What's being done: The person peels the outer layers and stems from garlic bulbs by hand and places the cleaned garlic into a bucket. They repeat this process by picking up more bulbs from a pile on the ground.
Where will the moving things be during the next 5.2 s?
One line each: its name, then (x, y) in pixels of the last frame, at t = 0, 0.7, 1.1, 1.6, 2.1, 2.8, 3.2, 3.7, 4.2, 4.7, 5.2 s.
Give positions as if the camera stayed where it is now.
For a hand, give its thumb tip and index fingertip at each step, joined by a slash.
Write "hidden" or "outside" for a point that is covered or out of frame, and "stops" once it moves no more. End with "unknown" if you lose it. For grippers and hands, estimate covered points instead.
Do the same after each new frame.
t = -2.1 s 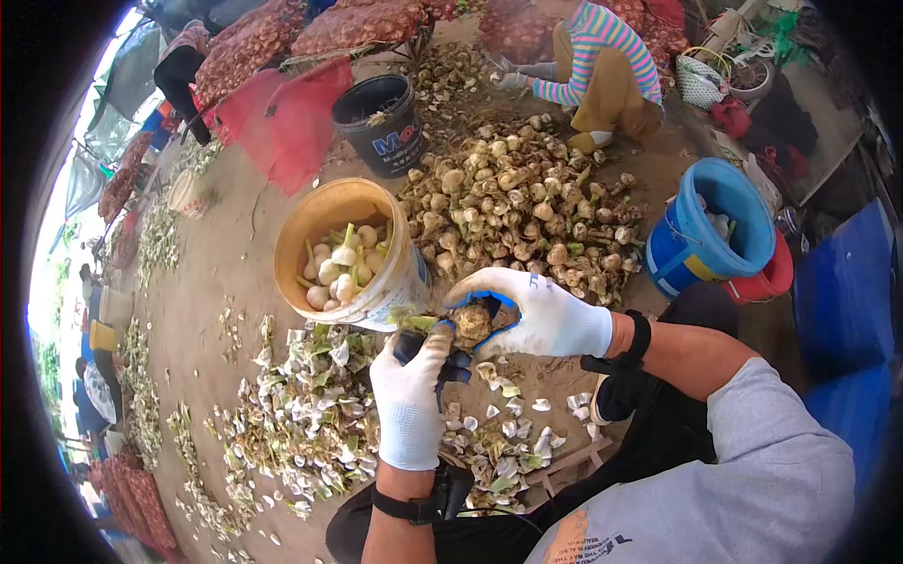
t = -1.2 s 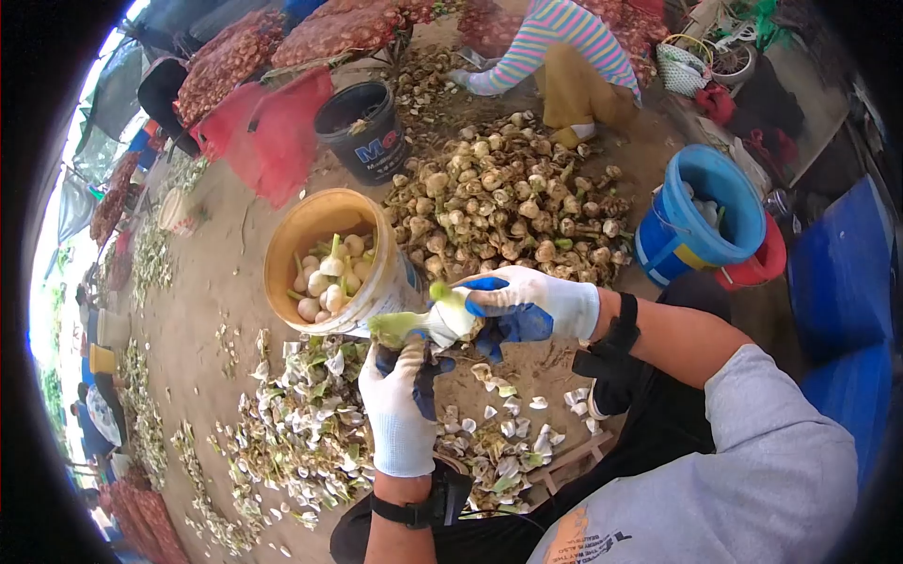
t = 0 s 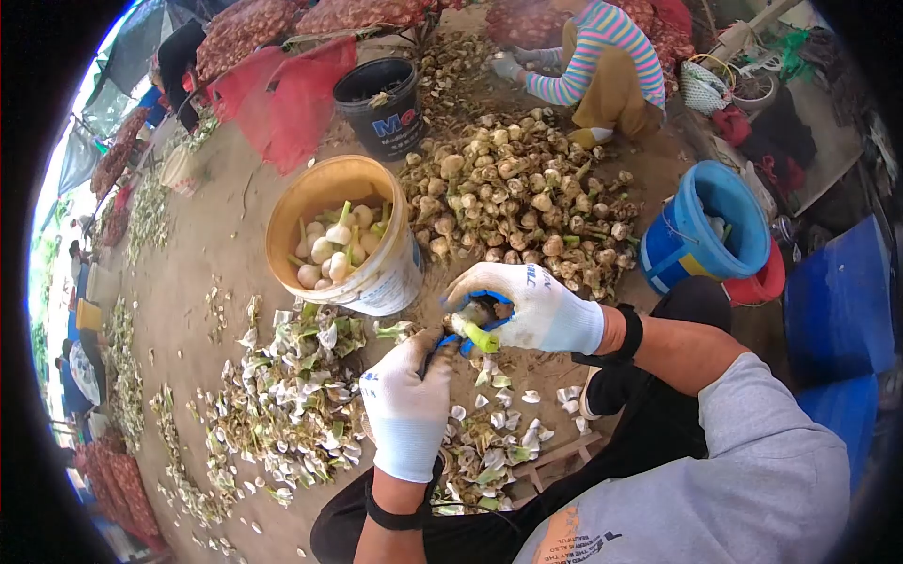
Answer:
garlic bulb with green stem: (470, 320) (457, 306) (464, 300) (456, 309) (439, 329) (449, 311) (419, 263) hidden hidden hidden hidden
garlic bulb with green stem: hidden hidden hidden hidden hidden hidden hidden (582, 334) (538, 321) (480, 329) (479, 303)
left hand: (448, 348)/(438, 335) (442, 344)/(428, 338) (409, 335)/(396, 329) (426, 358)/(402, 329) (425, 354)/(414, 337) (345, 332)/(350, 335) (421, 398)/(399, 403) (442, 383)/(427, 370) (476, 386)/(458, 376) (475, 359)/(460, 350) (472, 348)/(459, 343)
right hand: (468, 335)/(451, 304) (458, 296)/(450, 289) (480, 294)/(469, 285) (479, 309)/(464, 295) (475, 331)/(449, 328) (487, 309)/(477, 309) (438, 245)/(428, 235) (575, 297)/(585, 303) (536, 314)/(544, 307) (468, 312)/(457, 312) (487, 344)/(447, 284)

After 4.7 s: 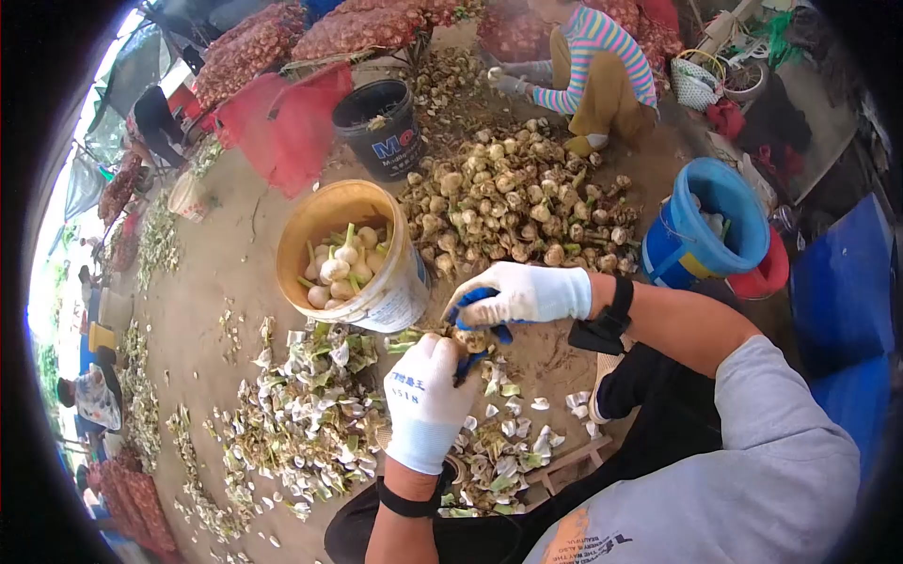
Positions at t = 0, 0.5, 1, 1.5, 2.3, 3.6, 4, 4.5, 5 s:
garlic bulb with green stem: (471, 338) (468, 315) (465, 287) (462, 322) (442, 312) (453, 302) (483, 274) (473, 315) (467, 335)
left hand: (472, 367)/(457, 359) (469, 357)/(455, 352) (437, 322)/(435, 339) (430, 328)/(436, 322) (422, 335)/(417, 322) (428, 328)/(422, 315) (369, 324)/(368, 316) (456, 345)/(441, 322) (446, 348)/(436, 335)
right hand: (460, 323)/(454, 325) (479, 352)/(440, 299) (481, 325)/(450, 264) (482, 344)/(444, 304) (464, 294)/(430, 295) (468, 276)/(449, 294) (483, 257)/(463, 261) (479, 339)/(459, 295) (477, 354)/(464, 325)

